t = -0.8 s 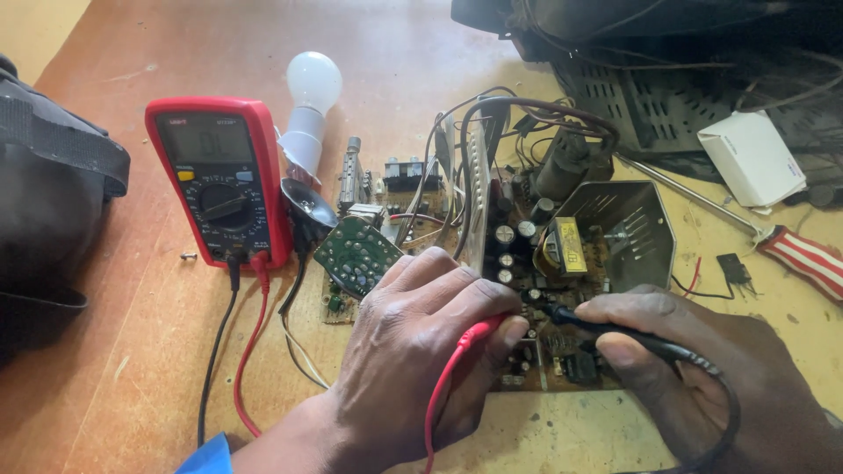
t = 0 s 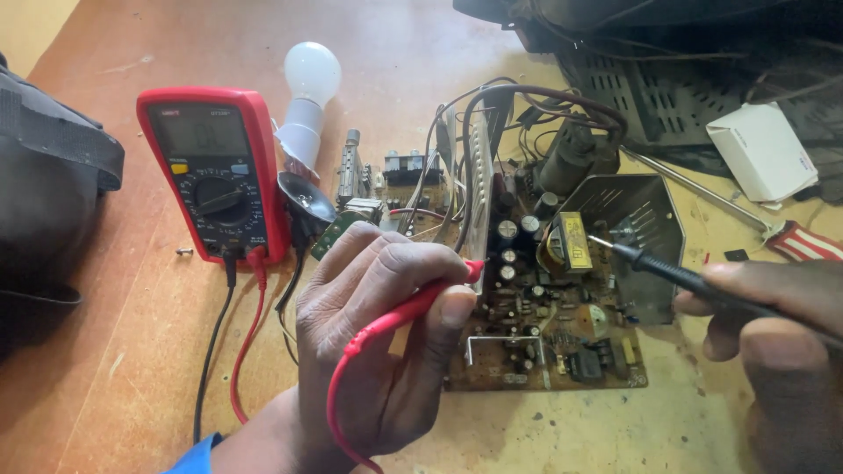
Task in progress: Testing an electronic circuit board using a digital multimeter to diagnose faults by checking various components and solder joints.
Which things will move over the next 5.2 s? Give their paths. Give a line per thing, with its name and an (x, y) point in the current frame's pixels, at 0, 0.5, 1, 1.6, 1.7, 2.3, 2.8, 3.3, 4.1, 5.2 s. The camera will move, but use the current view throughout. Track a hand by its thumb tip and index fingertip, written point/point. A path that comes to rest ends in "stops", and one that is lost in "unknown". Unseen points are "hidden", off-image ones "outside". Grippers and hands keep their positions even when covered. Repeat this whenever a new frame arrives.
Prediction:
red multimeter probe: (415, 305) (442, 330) (471, 342) (547, 356) (576, 366) (584, 356) (586, 357) (585, 350) (571, 350) (573, 349)
black multimeter probe: (688, 279) (726, 298) (732, 306) (646, 260) (639, 256) (630, 251) stops
left hand: (454, 294)/(466, 287) (487, 320)/(495, 296) (517, 338)/(513, 320) (584, 337)/(581, 309) (609, 347)/(603, 320) (589, 341)/(590, 330) (583, 336)/(588, 325) (590, 338)/(592, 323) (590, 352)/(604, 311) (596, 352)/(605, 314)
right hand: (778, 316)/(719, 266) (826, 300)/(750, 281) (817, 294)/(735, 279) (667, 237)/(651, 258) (642, 237)/(687, 291) (642, 218)/(637, 253) (638, 206)/(640, 242) (646, 204)/(637, 233) (636, 205)/(650, 242) (635, 202)/(647, 244)

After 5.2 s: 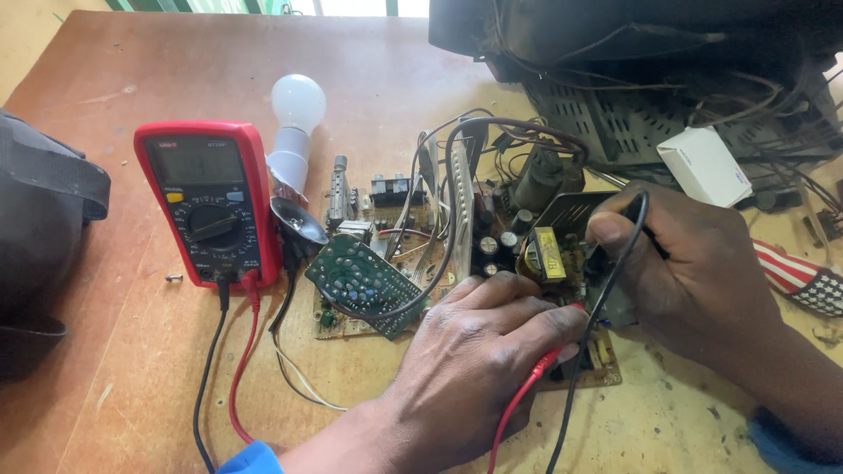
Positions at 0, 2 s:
red multimeter probe: (555, 350) (258, 303)
black multimeter probe: (599, 257) (658, 189)
left hand: (575, 352)/(581, 317) (289, 247)/(286, 236)
right hand: (600, 216)/(614, 253) (685, 264)/(675, 223)

